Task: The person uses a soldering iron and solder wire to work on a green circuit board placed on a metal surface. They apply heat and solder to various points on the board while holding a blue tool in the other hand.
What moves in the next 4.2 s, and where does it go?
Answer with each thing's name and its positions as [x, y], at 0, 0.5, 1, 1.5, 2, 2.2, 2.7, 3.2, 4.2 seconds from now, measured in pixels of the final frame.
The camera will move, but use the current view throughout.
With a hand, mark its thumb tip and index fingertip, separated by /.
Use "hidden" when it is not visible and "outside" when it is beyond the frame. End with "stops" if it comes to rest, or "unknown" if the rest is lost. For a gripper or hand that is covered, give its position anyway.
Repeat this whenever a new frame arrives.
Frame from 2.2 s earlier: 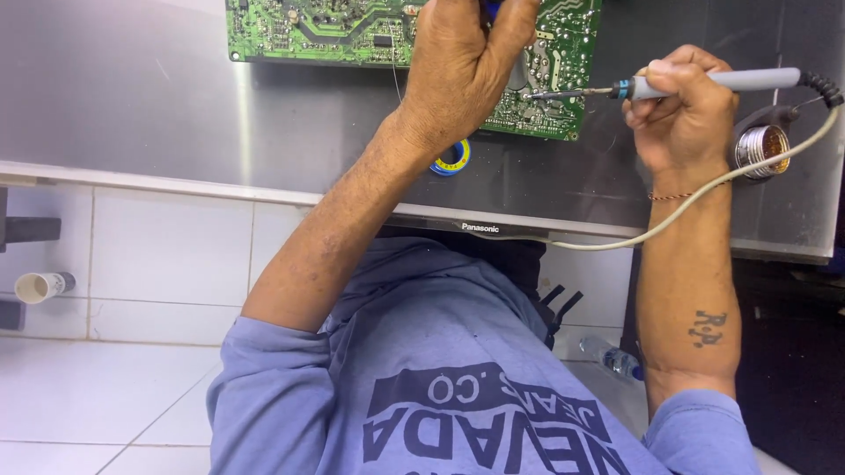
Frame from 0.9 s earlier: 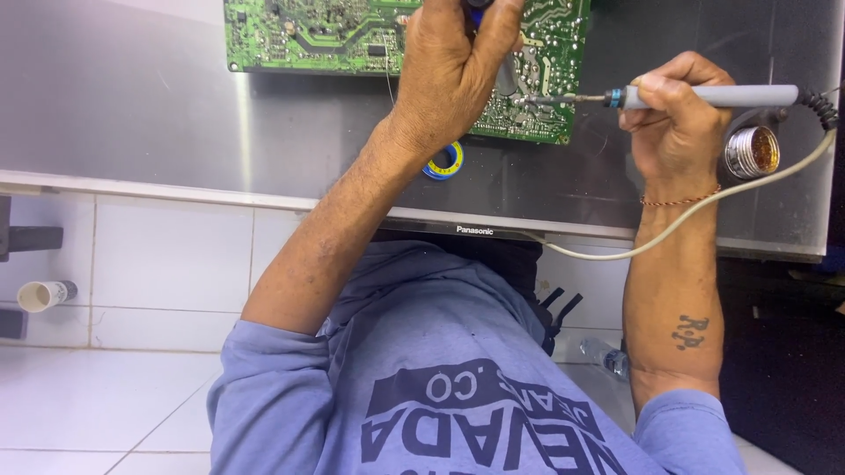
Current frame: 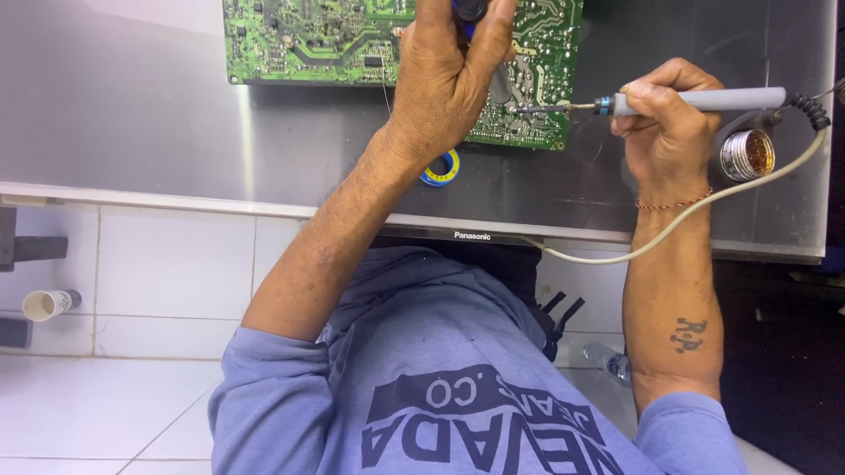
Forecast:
grey soldering iron: [655, 103] [655, 104] [653, 105] [658, 108] [657, 114] [657, 112] [656, 115] [657, 113] [659, 124]
blue and silver desoldering pump: [479, 38] [480, 39] [482, 40] [483, 39] [488, 38] [492, 40] stops
right hand: [634, 89]/[636, 103] [631, 88]/[635, 103] [632, 87]/[636, 101] [630, 93]/[632, 101] [625, 95]/[626, 103] [625, 96]/[624, 102] [623, 99]/[620, 102] [626, 94]/[621, 100] [620, 108]/[626, 112]

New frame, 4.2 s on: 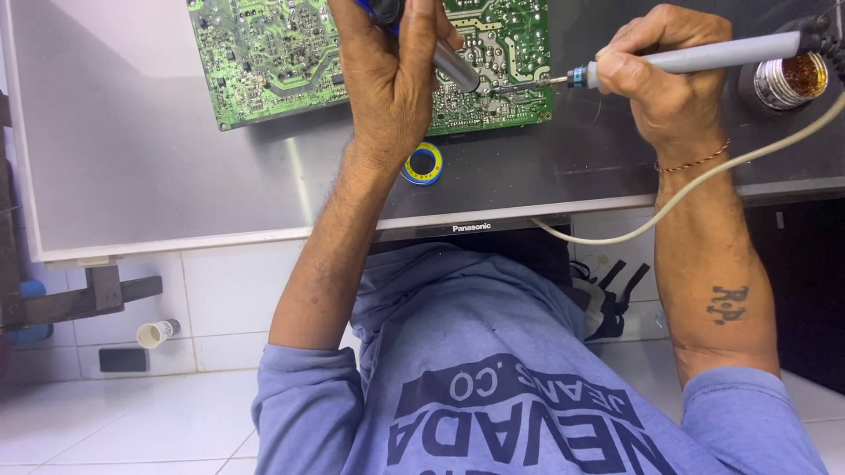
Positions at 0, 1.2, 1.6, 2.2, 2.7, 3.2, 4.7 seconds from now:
blue and silver desoldering pump: [417, 34] [414, 39] [417, 43] [395, 31] [426, 78] [427, 82] [422, 84]
left hand: outside outside [419, 2]/outside [449, 20]/[416, 13] [461, 102]/[437, 67] stops

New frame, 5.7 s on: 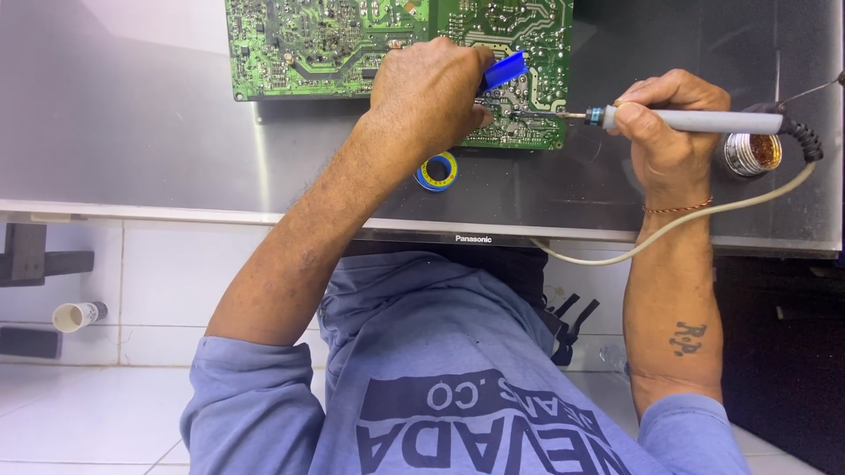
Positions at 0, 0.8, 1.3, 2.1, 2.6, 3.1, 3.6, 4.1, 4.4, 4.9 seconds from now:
grey soldering iron: [655, 119] [652, 131] [650, 130] [649, 129] [649, 130] [648, 129] [652, 132] [629, 171] [586, 211] [564, 219]
blue and silver desoldering pump: [449, 94] [449, 95] [435, 62] [485, 53] [483, 60] [469, 54] [471, 54] [473, 66] stops
left hand: [478, 115]/[467, 86] [481, 116]/[468, 85] [523, 9]/[483, 26] [508, 33]/[491, 20] [502, 44]/[481, 22] [484, 43]/[464, 21] [497, 39]/[479, 27] [506, 71]/[483, 25] stops
right hand: [618, 106]/[625, 105] [616, 113]/[624, 114] [614, 114]/[622, 115] [614, 114]/[624, 113] [613, 114]/[623, 113] [612, 114]/[622, 114] [622, 115]/[632, 116] [600, 151]/[606, 146] [561, 183]/[573, 181] [539, 192]/[554, 190]

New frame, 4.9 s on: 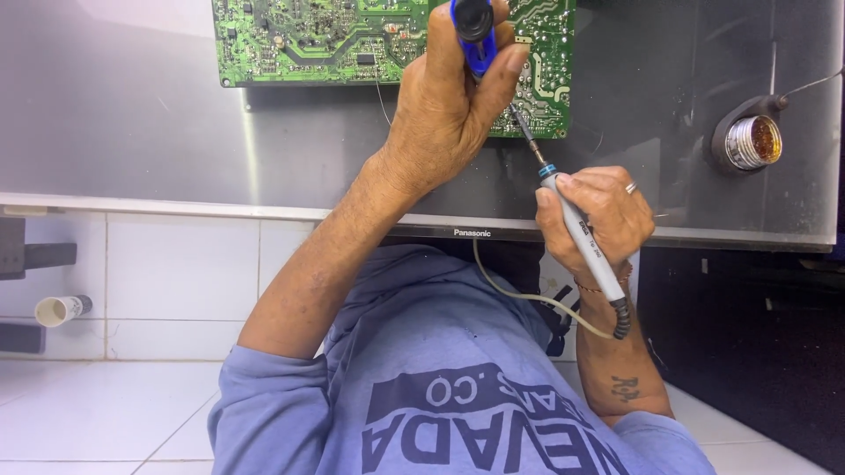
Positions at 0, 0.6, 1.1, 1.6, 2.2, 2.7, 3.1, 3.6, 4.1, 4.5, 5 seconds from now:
grey soldering iron: [568, 214] [585, 205] [587, 205] [585, 206] [597, 208] [575, 208] [548, 217] [542, 216] [656, 192] [647, 179] [651, 179]
right hand: [543, 186]/[558, 184] [562, 179]/[574, 178] [565, 179]/[578, 177] [562, 178]/[576, 176] [576, 183]/[587, 179] [552, 180]/[566, 178] [531, 184]/[542, 187] [529, 186]/[540, 187] [642, 170]/[642, 165] [632, 152]/[629, 152] [638, 155]/[638, 159]

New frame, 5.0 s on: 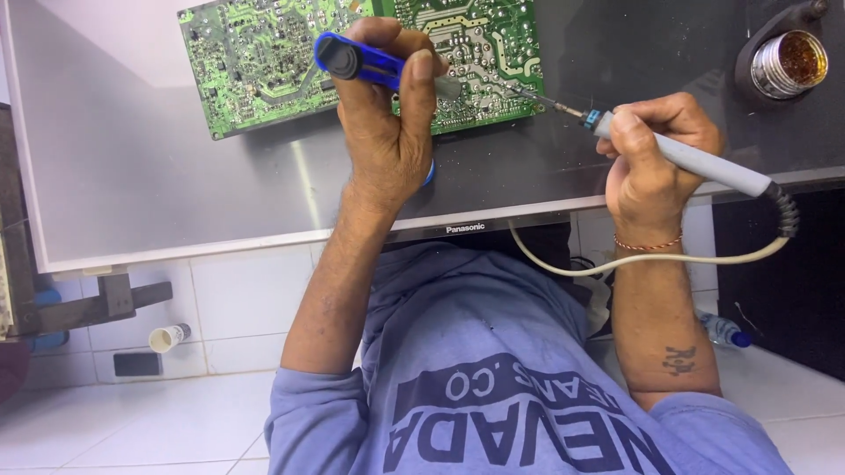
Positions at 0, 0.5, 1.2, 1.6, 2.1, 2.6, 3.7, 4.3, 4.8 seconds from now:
grey soldering iron: [643, 140] [644, 141] [650, 122] [650, 122] [649, 124] [651, 135] [660, 140] [655, 139] [650, 139]
blue and silver desoldering pump: [392, 73] [386, 64] [386, 69] [386, 68] [388, 67] [368, 71] [316, 133] [421, 113] [429, 120]
left hand: [418, 63]/[392, 29] [411, 56]/[385, 21] [412, 58]/[393, 43] [413, 59]/[390, 38] [418, 57]/[392, 39] [390, 62]/[369, 43] [343, 113]/[322, 88] [452, 105]/[463, 88] [464, 119]/[466, 89]
right hand: [623, 117]/[626, 120] [619, 116]/[622, 121] [625, 93]/[628, 111] [628, 95]/[632, 112] [629, 97]/[633, 117] [632, 106]/[640, 125] [645, 113]/[646, 122] [638, 114]/[641, 123] [623, 113]/[625, 121]

